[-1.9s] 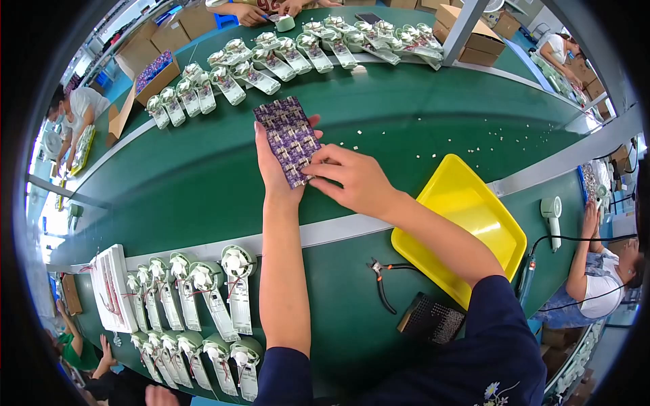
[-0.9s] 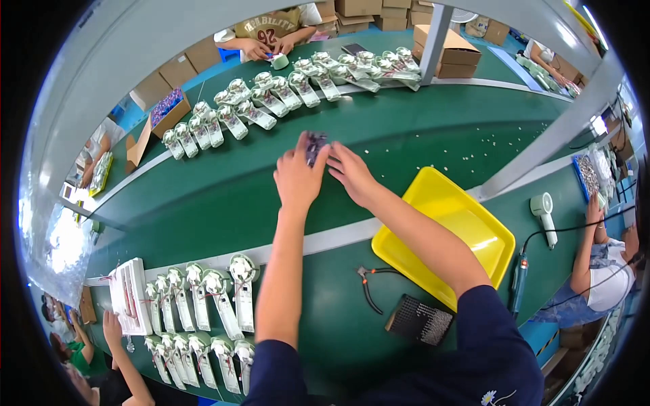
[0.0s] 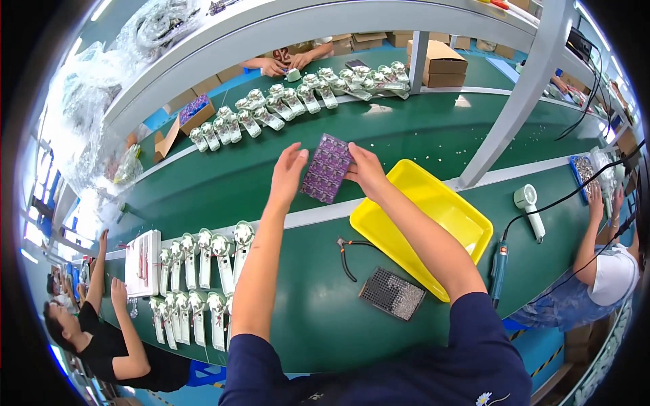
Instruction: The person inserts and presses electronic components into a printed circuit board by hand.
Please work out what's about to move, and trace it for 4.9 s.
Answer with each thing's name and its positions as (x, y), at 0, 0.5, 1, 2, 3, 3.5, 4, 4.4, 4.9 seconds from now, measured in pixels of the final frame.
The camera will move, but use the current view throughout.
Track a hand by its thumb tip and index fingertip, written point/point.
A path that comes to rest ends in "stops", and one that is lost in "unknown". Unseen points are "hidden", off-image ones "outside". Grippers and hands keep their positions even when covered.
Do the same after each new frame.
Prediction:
purple circuit board: (327, 168) (306, 193) (287, 190) (268, 162) (297, 157) (267, 175) (270, 181) (272, 180) (275, 172)
left hand: (304, 151)/(299, 143) (273, 184)/(302, 176) (283, 204)/(282, 192) (263, 165)/(269, 152) (285, 165)/(288, 159) (268, 172)/(272, 160) (270, 175)/(277, 163) (271, 174)/(278, 162) (270, 175)/(274, 159)
right hand: (350, 143)/(337, 148) (327, 157)/(313, 164) (326, 188)/(327, 177) (269, 162)/(266, 152) (311, 154)/(309, 150) (280, 173)/(278, 167) (281, 174)/(279, 168) (284, 173)/(280, 166) (283, 177)/(283, 171)

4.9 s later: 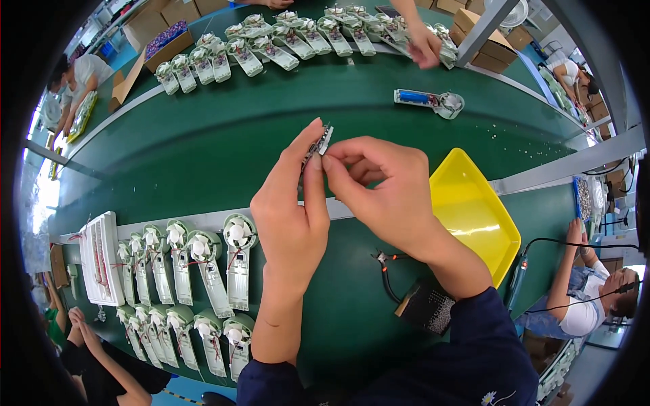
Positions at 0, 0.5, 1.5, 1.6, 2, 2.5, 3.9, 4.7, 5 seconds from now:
purple circuit board: (316, 152) (320, 163) (309, 173) (309, 175) (310, 178) (311, 181) (324, 168) (323, 181) (324, 184)
left hand: (307, 157)/(315, 129) (315, 158)/(324, 133) (316, 159)/(321, 137) (318, 161)/(320, 140) (317, 164)/(323, 143) (317, 169)/(323, 148) (322, 170)/(319, 147) (319, 170)/(317, 156) (321, 172)/(319, 158)
right hand: (331, 165)/(330, 154) (337, 166)/(347, 163) (331, 157)/(324, 144) (332, 158)/(325, 145) (333, 161)/(325, 152) (339, 164)/(330, 153) (345, 156)/(340, 142) (338, 165)/(334, 155) (339, 168)/(336, 160)

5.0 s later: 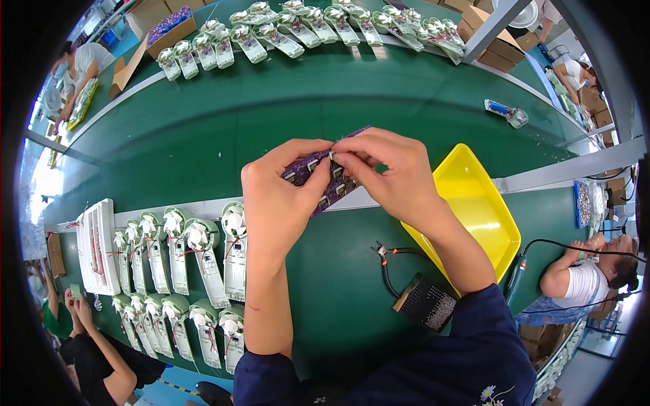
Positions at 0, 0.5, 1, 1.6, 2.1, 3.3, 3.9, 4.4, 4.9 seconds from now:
left hand: (325, 160)/(324, 145) (325, 163)/(324, 147) (325, 165)/(325, 148) (327, 166)/(325, 151) (326, 168)/(326, 151) (327, 165)/(325, 150) (323, 165)/(320, 132) (315, 159)/(313, 137) (326, 162)/(324, 149)
right hand: (343, 156)/(341, 148) (346, 157)/(343, 149) (346, 161)/(342, 152) (347, 164)/(343, 155) (347, 167)/(344, 156) (347, 167)/(351, 165) (341, 148)/(343, 145) (353, 130)/(337, 126) (363, 125)/(359, 102)

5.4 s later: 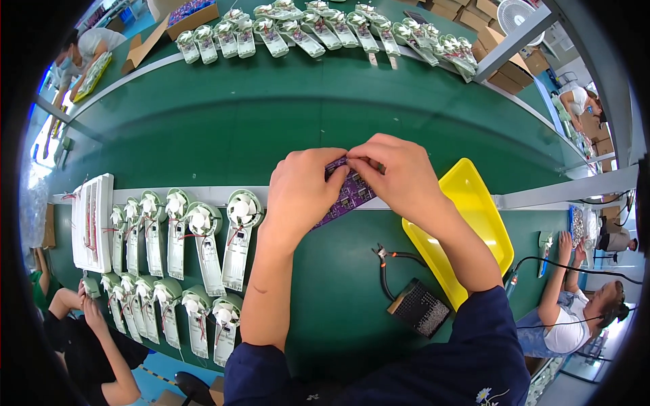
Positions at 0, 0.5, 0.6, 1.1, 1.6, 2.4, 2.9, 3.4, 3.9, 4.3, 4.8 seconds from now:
purple circuit board: (341, 190) (344, 191) (344, 190) (344, 191) (343, 192) (343, 190) (364, 198) (349, 202) (350, 207) (348, 202) (343, 186)
left hand: (343, 169)/(341, 154) (342, 172)/(341, 159) (343, 173)/(342, 159) (342, 173)/(341, 159) (342, 174)/(340, 162) (341, 172)/(339, 160) (354, 182)/(355, 176) (349, 179)/(349, 165) (350, 184)/(351, 170) (345, 181)/(345, 167) (336, 170)/(335, 154)
right hand: (356, 163)/(354, 155) (356, 166)/(354, 157) (355, 165)/(354, 156) (358, 166)/(354, 157) (356, 168)/(352, 159) (356, 171)/(352, 158) (370, 177)/(367, 169) (365, 175)/(361, 168) (366, 180)/(363, 173) (363, 179)/(358, 173) (397, 116)/(391, 101)

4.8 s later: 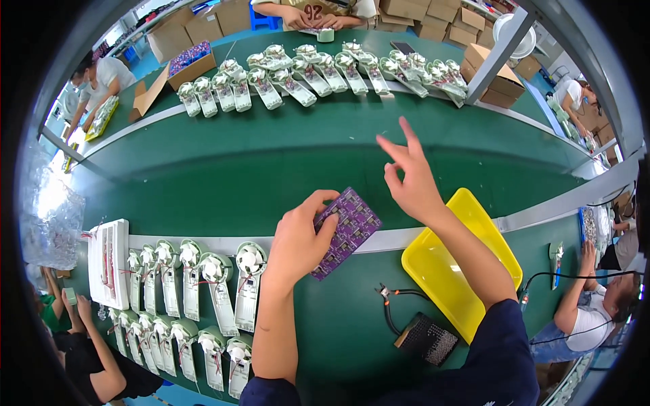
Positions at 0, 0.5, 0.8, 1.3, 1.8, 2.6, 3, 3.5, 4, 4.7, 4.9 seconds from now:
purple circuit board: (341, 232) (335, 226) (332, 227) (340, 229) (340, 235) (343, 243) (343, 244) (344, 246) (343, 248) (342, 244) (340, 240)
left hand: (333, 217)/(331, 202) (334, 204)/(331, 195) (331, 201)/(325, 191) (341, 211)/(335, 200) (343, 220)/(339, 207) (346, 225)/(343, 213) (350, 226)/(345, 215) (350, 227)/(347, 218) (352, 229)/(348, 219) (347, 222)/(342, 214) (343, 211)/(338, 208)
right hand: (387, 159)/(380, 144) (348, 181)/(330, 194) (356, 182)/(342, 174) (349, 205)/(346, 196) (354, 212)/(357, 206) (361, 220)/(360, 213) (363, 221)/(361, 216) (364, 222)/(363, 217) (364, 226)/(364, 221) (370, 211)/(363, 206) (388, 172)/(379, 156)

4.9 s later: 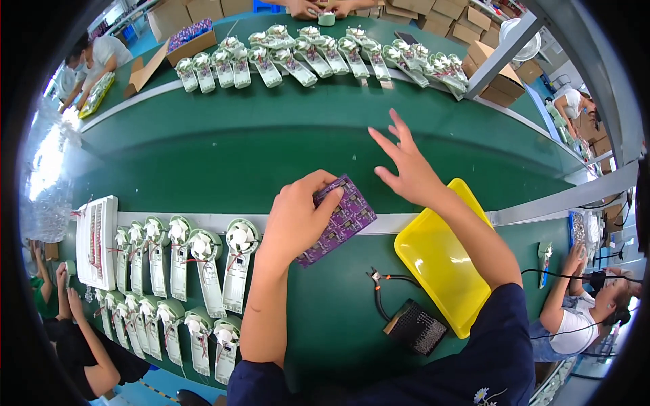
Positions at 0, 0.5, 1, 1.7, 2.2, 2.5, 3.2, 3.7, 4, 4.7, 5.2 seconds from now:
left hand: (338, 191)/(333, 188) (343, 192)/(342, 191) (345, 191)/(340, 188) (342, 194)/(336, 189) (344, 194)/(337, 190) (343, 195)/(338, 194) (345, 195)/(339, 194) (343, 199)/(336, 197) (346, 195)/(339, 193) (334, 184)/(334, 183) (341, 190)/(334, 175)
right hand: (384, 156)/(376, 140) (361, 185)/(355, 167) (356, 193)/(357, 184) (356, 196)/(357, 189) (355, 195)/(358, 189) (354, 198)/(356, 193) (355, 197)/(358, 191) (357, 200)/(356, 191) (362, 197)/(362, 188) (392, 147)/(391, 129) (356, 190)/(349, 176)

